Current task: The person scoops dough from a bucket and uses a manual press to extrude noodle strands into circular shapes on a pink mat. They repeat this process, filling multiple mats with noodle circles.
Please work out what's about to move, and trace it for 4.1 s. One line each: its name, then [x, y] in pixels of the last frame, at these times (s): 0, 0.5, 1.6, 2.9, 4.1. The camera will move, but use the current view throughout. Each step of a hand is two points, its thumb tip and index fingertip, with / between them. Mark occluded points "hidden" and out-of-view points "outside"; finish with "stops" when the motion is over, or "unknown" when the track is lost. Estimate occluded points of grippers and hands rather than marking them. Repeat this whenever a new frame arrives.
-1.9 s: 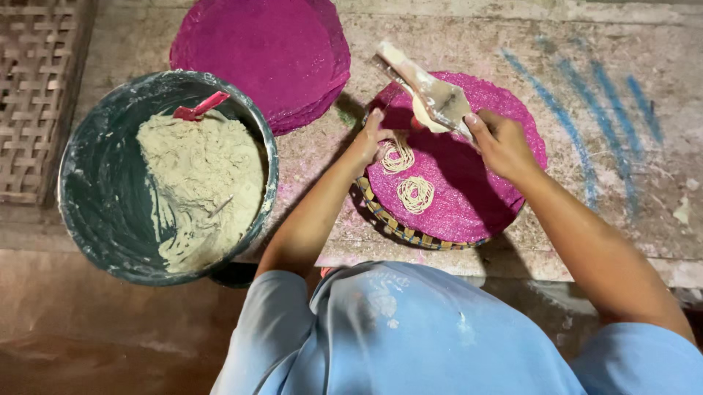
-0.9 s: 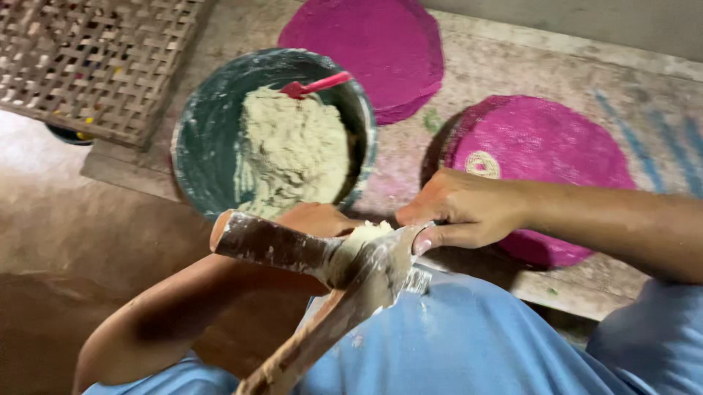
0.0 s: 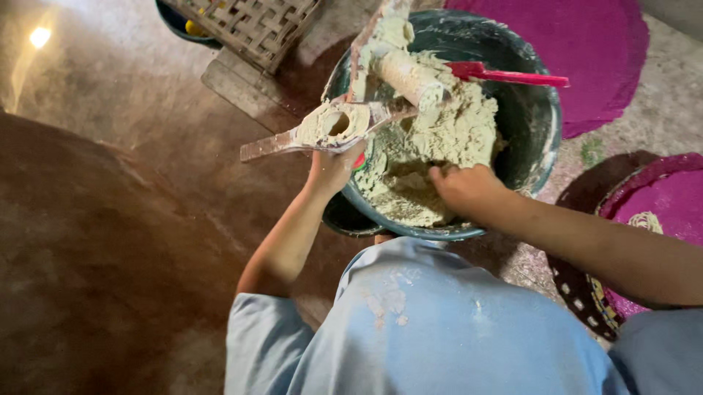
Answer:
wooden noodle press barrel with red-green nozzle: [335, 127] [351, 147] [341, 106] [372, 96] [368, 104]
wooden noodle press plunger: [384, 64] [396, 85] [380, 30] [396, 14] [398, 23]
flat dough scraper stick: [431, 168] [461, 188] [405, 117] [415, 121] [437, 116]
left hand: [361, 143]/[352, 115] [380, 141]/[367, 100] [371, 117]/[366, 101] [384, 96]/[373, 54] [380, 107]/[372, 71]
right hand: [450, 188]/[437, 166] [494, 190]/[499, 191] [469, 163]/[442, 135] [445, 146]/[433, 122] [468, 150]/[453, 124]

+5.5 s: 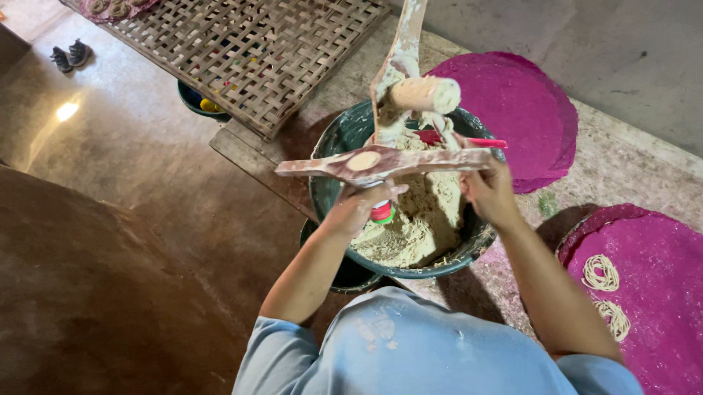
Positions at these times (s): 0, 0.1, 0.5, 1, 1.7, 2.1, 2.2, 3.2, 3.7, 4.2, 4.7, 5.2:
wooden noodle press barrel with red-green nozzle: [365, 165] [374, 162] [380, 167] [376, 185] [364, 178] [351, 168] [413, 205] [625, 342] outside [581, 312] [614, 291] [615, 276]
wooden noodle press plunger: [402, 90] [405, 86] [423, 100] [421, 135] [413, 137] [405, 106] [507, 153] outside outside [652, 325] [669, 294] [661, 273]
flat dough scraper stick: [450, 140] [440, 141] [434, 151] [421, 185] [397, 185] [432, 229] [434, 229] [451, 230] stops
woven tray with pink mats and noodle circles: [643, 296] [643, 296] [643, 296] [643, 296] [643, 296] [643, 296] [643, 296] [643, 296] [608, 299] [669, 300] stops
left hand: [391, 190]/[393, 175] [402, 184]/[402, 173] [402, 196]/[403, 169] [377, 176]/[374, 142] [376, 182]/[380, 157] [380, 193]/[380, 176] [434, 241]/[439, 230] [646, 382]/[649, 358] [546, 219]/[549, 209] [560, 228]/[561, 212] [599, 199]/[628, 191] [592, 176]/[615, 180]
right hand: [461, 165]/[454, 153] [450, 171]/[446, 166] [449, 169]/[443, 146] [464, 195]/[451, 185] [448, 198]/[433, 184] [460, 230]/[459, 226] [533, 203]/[501, 187] outside/[685, 365] outside/[696, 385] outside/[625, 378] outside/[657, 380] [685, 326]/[651, 354]

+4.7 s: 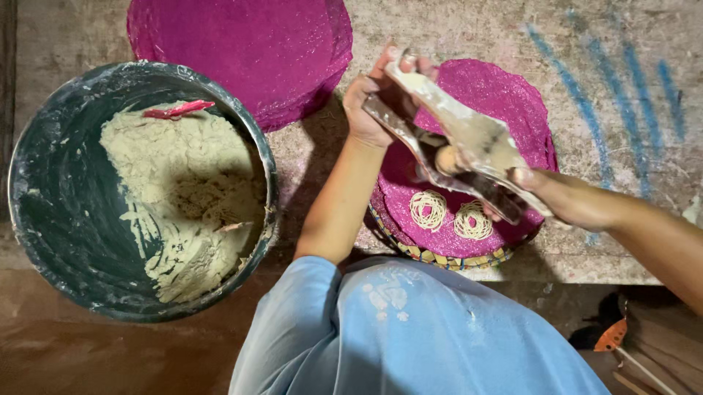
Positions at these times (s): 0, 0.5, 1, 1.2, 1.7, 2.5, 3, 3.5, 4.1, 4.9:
wooden noodle press barrel with red-green nozzle: [437, 162] [431, 149] [437, 143] [436, 141] [436, 144] [444, 99] [445, 89] [449, 79] [475, 159] [481, 157]
wooden noodle press plunger: [477, 140] [463, 125] [472, 119] [467, 123] [474, 121] [471, 73] [473, 66] [471, 63] [502, 140] [506, 141]
left hand: [377, 81]/[397, 58] [360, 56]/[381, 49] [367, 52]/[404, 32] [392, 101]/[414, 107] [371, 93]/[394, 77] [365, 8]/[385, 10] outside [399, 77]/[399, 62] [405, 57]/[428, 77] [424, 60]/[435, 81]
right hand: [525, 180]/[505, 206] [500, 161]/[492, 190] [509, 153]/[496, 172] [504, 152]/[487, 160] [519, 154]/[486, 184] [502, 96]/[499, 125] [505, 87]/[495, 95] [501, 87]/[487, 97] [534, 165]/[526, 195] [537, 166]/[534, 175]

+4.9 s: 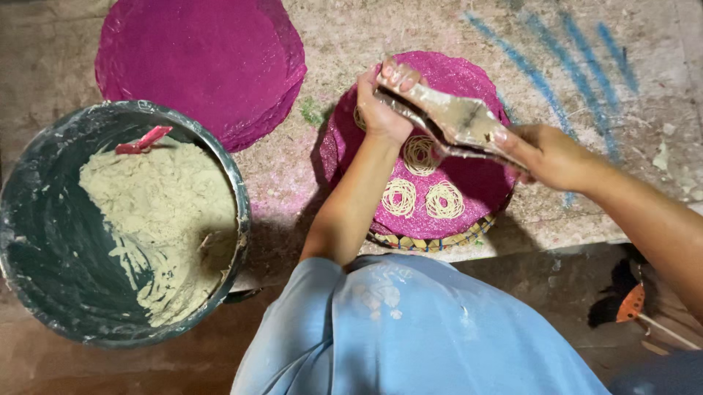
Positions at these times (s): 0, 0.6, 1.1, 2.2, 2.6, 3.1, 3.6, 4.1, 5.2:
wooden noodle press barrel with red-green nozzle: [444, 140] [450, 115] [479, 172] [505, 144] [499, 141] [450, 150] [347, 344] [156, 316] [115, 287]
wooden noodle press plunger: [464, 121] [470, 100] [503, 155] [524, 130] [518, 129] [472, 139] [389, 354] [182, 245] [69, 233]
flat dough scraper stick: [208, 241] [208, 241] [208, 241] [208, 241] [208, 241] [208, 241] [208, 241] hidden [240, 193]
left hand: [371, 60]/[385, 77] [399, 97]/[403, 100] [409, 76]/[450, 78] [439, 56]/[461, 68] [454, 112]/[474, 125] [435, 188]/[440, 154] [364, 366]/[380, 332] [149, 338]/[184, 297] [136, 264]/[105, 264]
right hand: [498, 139]/[501, 149] [500, 124]/[499, 141] [542, 173]/[532, 211] [558, 152]/[556, 162] [555, 149]/[546, 163] [513, 181]/[507, 164] [420, 324]/[425, 286] [201, 143]/[181, 172] [274, 180]/[232, 195]

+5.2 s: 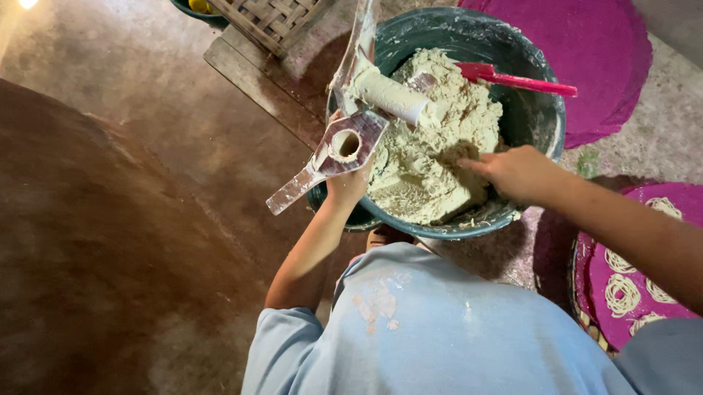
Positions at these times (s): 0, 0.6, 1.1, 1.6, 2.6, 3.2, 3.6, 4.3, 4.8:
wooden noodle press barrel with red-green nozzle: [346, 146] [368, 131] [407, 145] [405, 140] [401, 138] [374, 115] [375, 99] [346, 81] [552, 266]
wooden noodle press plunger: [368, 83] [400, 76] [485, 99] [478, 85] [484, 83] [409, 63] [415, 36] [386, 12] outside
flat dough scraper stick: [467, 165] [503, 168] [441, 142] [440, 146] [436, 148] [494, 148] [417, 149] [466, 193] [466, 193]
left hand: [372, 145]/[362, 125] [388, 126]/[369, 85] [431, 168]/[437, 132] [421, 157]/[433, 110] [425, 157]/[434, 109] [397, 122]/[388, 78] [391, 95]/[382, 55] [376, 105]/[372, 77] [554, 294]/[593, 266]
right hand: [500, 180]/[456, 160] [541, 184]/[520, 165] [475, 160]/[476, 155] [479, 165]/[471, 156] [478, 163]/[459, 151] [525, 159]/[508, 141] [447, 178]/[444, 149] [462, 186]/[465, 145] outside

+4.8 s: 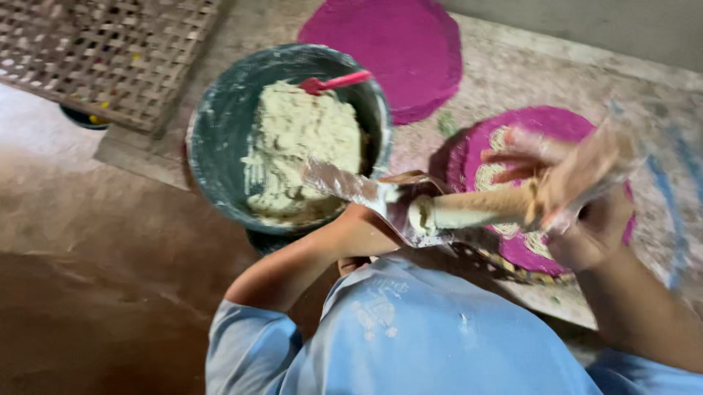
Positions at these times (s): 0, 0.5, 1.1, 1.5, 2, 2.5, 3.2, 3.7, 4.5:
wooden noodle press barrel with red-green nozzle: [412, 213] [498, 239] [649, 228] [633, 208] [480, 130] [443, 144] [515, 221] [508, 202] [513, 197]
wooden noodle press plunger: [538, 200] [585, 243] outside outside [594, 160] [512, 149] [594, 196] [560, 188] [554, 184]
woven tray with pink mats and noodle circles: [540, 189] [540, 189] [517, 194] [532, 199] [540, 205] stops
left hand: [425, 236]/[438, 199] [510, 261]/[510, 241] [470, 126]/[472, 122] [433, 181]/[442, 172] [443, 197]/[447, 193] [394, 160]/[420, 147] [451, 136]/[524, 83] [465, 118]/[491, 93] [453, 107]/[486, 99]
right hand: [536, 226]/[554, 139] [625, 289]/[649, 213] [647, 337]/[617, 262] [652, 328]/[616, 249] [553, 236]/[490, 168] [543, 220]/[483, 190] [647, 268]/[577, 269] [605, 237]/[583, 256] [585, 228]/[567, 261]

